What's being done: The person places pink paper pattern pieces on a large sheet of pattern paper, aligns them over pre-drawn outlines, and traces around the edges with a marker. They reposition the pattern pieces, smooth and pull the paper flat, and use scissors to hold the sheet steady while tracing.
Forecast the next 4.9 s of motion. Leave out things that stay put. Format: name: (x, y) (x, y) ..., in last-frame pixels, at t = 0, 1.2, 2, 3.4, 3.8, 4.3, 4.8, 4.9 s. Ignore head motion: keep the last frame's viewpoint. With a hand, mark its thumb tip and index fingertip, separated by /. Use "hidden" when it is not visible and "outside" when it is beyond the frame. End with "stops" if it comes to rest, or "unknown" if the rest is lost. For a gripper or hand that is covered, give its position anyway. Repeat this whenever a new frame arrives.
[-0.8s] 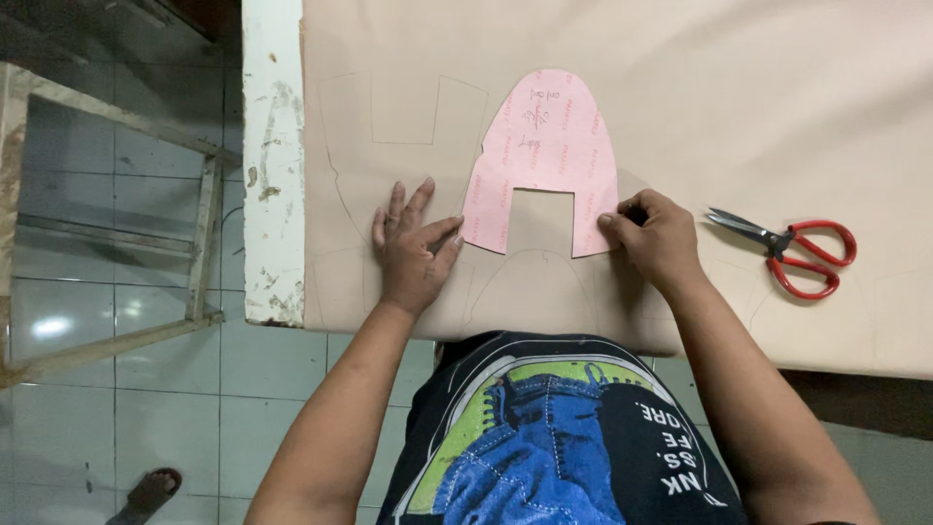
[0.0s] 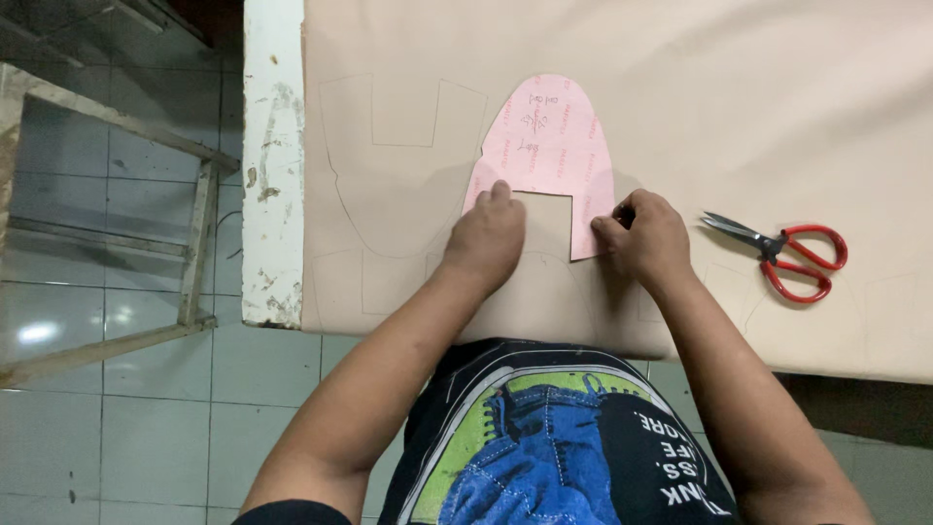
small thin marker pen: (624, 216) (620, 217) (631, 211) (625, 171) (620, 172) (613, 182) stops
left hand: (504, 226)/(511, 215) (518, 231)/(509, 186) (478, 255)/(468, 193) (480, 253)/(468, 202) stops
right hand: (597, 222)/(623, 223) (591, 232)/(614, 179) (601, 228)/(617, 175) (587, 180)/(617, 171) (585, 185)/(618, 168) (577, 227)/(613, 159) stops

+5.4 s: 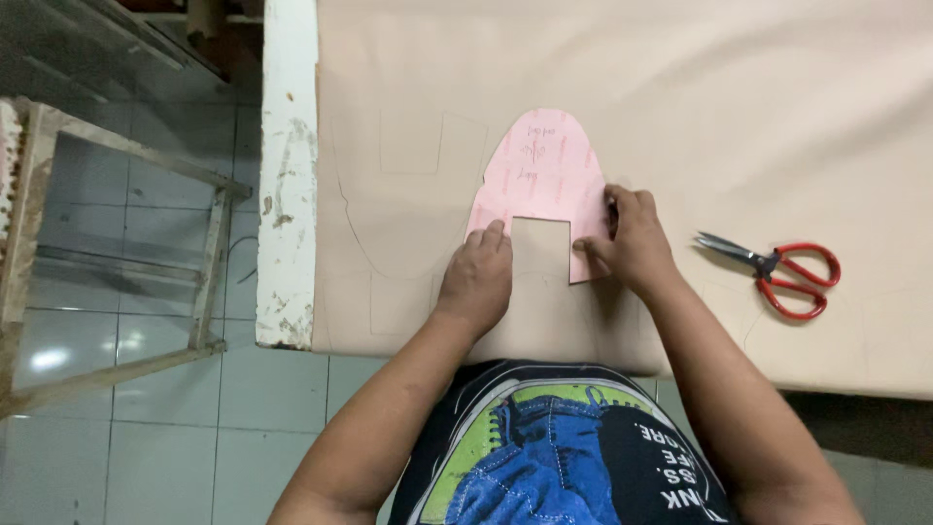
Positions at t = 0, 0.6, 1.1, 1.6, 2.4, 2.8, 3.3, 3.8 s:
small thin marker pen: hidden hidden (499, 175) (461, 233) (518, 107) (593, 128) (628, 271) (621, 277)
left hand: (497, 265)/(504, 238) (575, 250)/(553, 191) (579, 244)/(560, 194) (601, 233)/(578, 195) (576, 248)/(556, 166) (585, 252)/(561, 163) (579, 259)/(556, 169) (577, 261)/(553, 172)
right hand: (578, 245)/(612, 190) (601, 228)/(613, 199) (497, 193)/(502, 181) (464, 251)/(464, 239) (511, 98)/(519, 101) (590, 120)/(596, 125) (628, 271)/(632, 271) (620, 282)/(625, 276)

